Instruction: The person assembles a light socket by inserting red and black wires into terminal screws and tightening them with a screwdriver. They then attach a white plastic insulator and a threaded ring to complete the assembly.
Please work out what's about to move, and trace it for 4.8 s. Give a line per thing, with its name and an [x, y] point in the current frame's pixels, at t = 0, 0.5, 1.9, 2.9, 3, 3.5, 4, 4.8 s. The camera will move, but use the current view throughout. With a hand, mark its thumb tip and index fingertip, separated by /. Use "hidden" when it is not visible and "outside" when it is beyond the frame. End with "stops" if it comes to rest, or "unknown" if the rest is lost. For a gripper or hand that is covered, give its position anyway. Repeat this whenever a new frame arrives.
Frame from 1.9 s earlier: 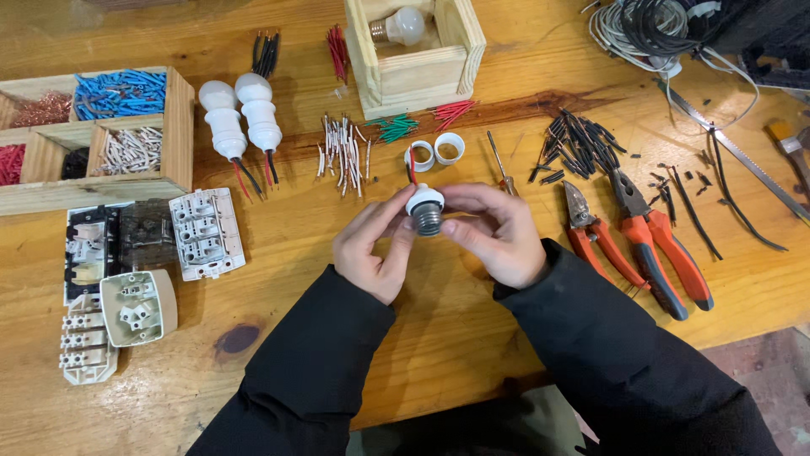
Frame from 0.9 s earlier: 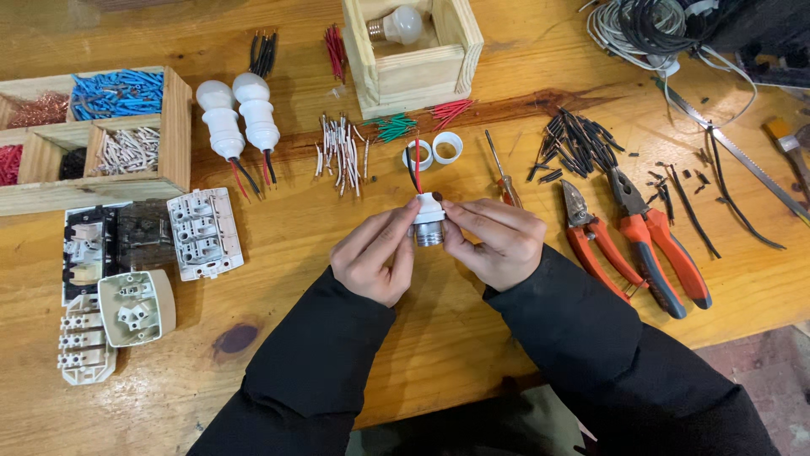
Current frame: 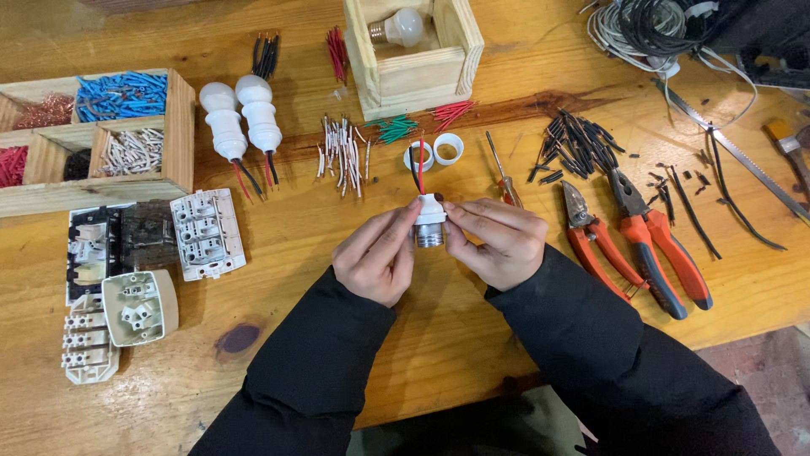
left hand: [404, 222]/[422, 204] [401, 223]/[420, 205] [411, 222]/[415, 199] [411, 220]/[416, 213] [411, 214]/[419, 208] [392, 205]/[420, 216] stops
right hand: [448, 215]/[443, 210] [445, 215]/[443, 210] [452, 209]/[443, 204] [439, 222]/[441, 209] [441, 221]/[441, 208] [442, 223]/[431, 201] [434, 249]/[426, 200] [422, 244]/[427, 195]

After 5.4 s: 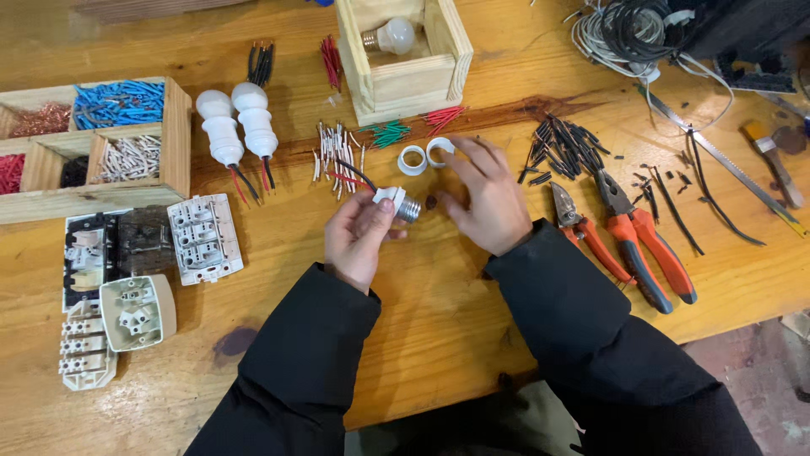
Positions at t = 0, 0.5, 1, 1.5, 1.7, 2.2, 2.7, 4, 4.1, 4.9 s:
white plastic insulator sleeve: [440, 151] [443, 153] [446, 154] [446, 186] [441, 181] [423, 200] [417, 202] [415, 202] stops
left hand: [387, 204]/[382, 195] [378, 198]/[383, 199] [376, 198]/[386, 193] [383, 202]/[384, 192] [383, 203]/[386, 189] [383, 210]/[383, 188] [394, 214]/[389, 180] [394, 211]/[392, 196] [394, 209]/[394, 203] [390, 210]/[401, 214]
right hand: [441, 191]/[441, 154] [420, 181]/[410, 135] [440, 173]/[441, 129] [437, 213]/[459, 165] [438, 204]/[445, 165] [421, 222]/[428, 189] [414, 221]/[419, 193] [410, 223]/[416, 190] [409, 222]/[417, 189] [407, 226]/[417, 198]

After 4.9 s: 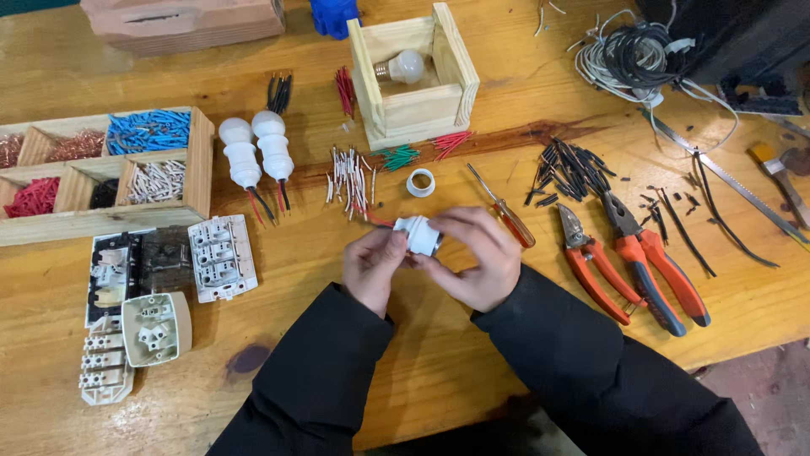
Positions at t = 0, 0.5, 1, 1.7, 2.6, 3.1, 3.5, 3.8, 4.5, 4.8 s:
left hand: [401, 233]/[412, 237] [404, 232]/[406, 217] [400, 231]/[405, 218] [406, 228]/[411, 230] [411, 236]/[411, 220] [414, 237]/[418, 242] [401, 230]/[409, 213] [404, 232]/[408, 239] [404, 234]/[411, 220] [405, 234]/[412, 218]
right hand: [418, 250]/[428, 223] [411, 253]/[425, 222] [414, 250]/[417, 232] [414, 250]/[427, 215] [419, 249]/[431, 216] [419, 249]/[424, 231] [410, 254]/[419, 215] [410, 253]/[411, 230] [430, 237]/[423, 240] [411, 255]/[423, 222]

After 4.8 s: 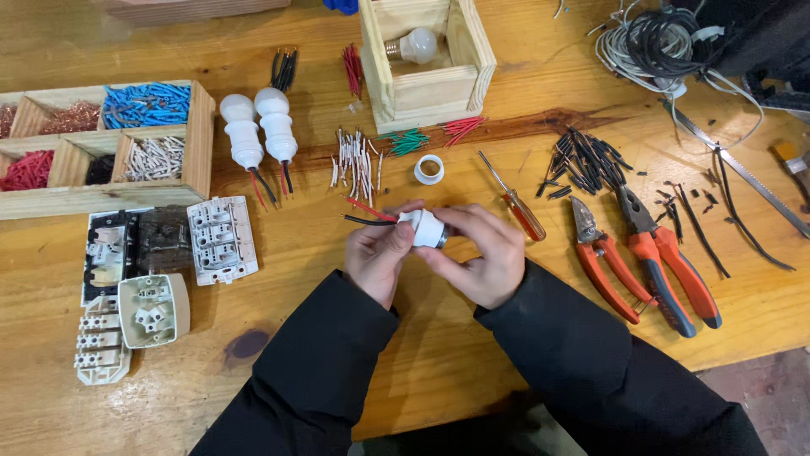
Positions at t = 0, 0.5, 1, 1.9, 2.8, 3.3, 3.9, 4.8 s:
light socket with red and black wires: [414, 225] [413, 227] [416, 230] [419, 233] [396, 211] [391, 205] [401, 210] [386, 202]
white plastic insulator sleeve: [430, 231] [428, 233] [431, 237] [433, 240] [410, 215] [405, 208] [417, 215] [401, 204]
white threaded ring: [429, 168] [429, 168] [429, 168] [429, 168] [429, 167] [444, 198] [443, 192] [442, 203]
left hand: [413, 224]/[421, 208] [409, 223]/[416, 210] [414, 223]/[421, 211] [414, 224]/[421, 207] [395, 206]/[401, 201] [396, 210]/[393, 193] [409, 221]/[399, 194] [396, 214]/[386, 188]
right hand: [419, 245]/[432, 213] [414, 248]/[432, 218] [428, 243]/[419, 242] [432, 246]/[419, 235] [434, 206]/[426, 174] [423, 234]/[434, 195] [425, 233]/[434, 205] [439, 212]/[441, 180]

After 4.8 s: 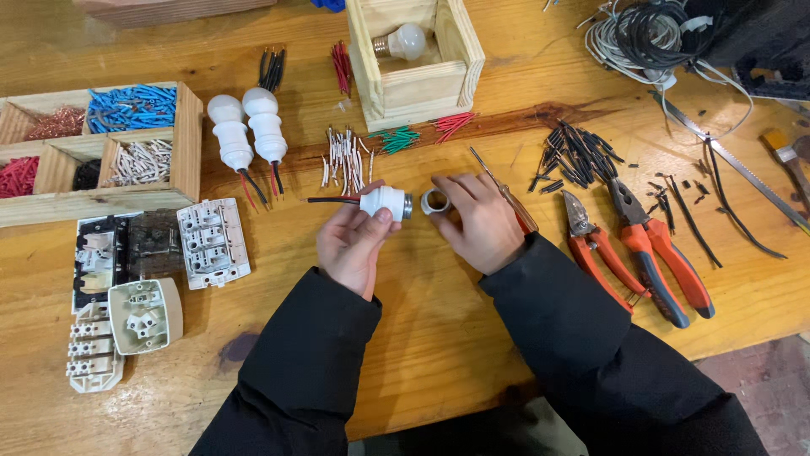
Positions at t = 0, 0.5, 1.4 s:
right hand: [433, 211]/[434, 179] [447, 204]/[439, 197] [437, 212]/[443, 177]

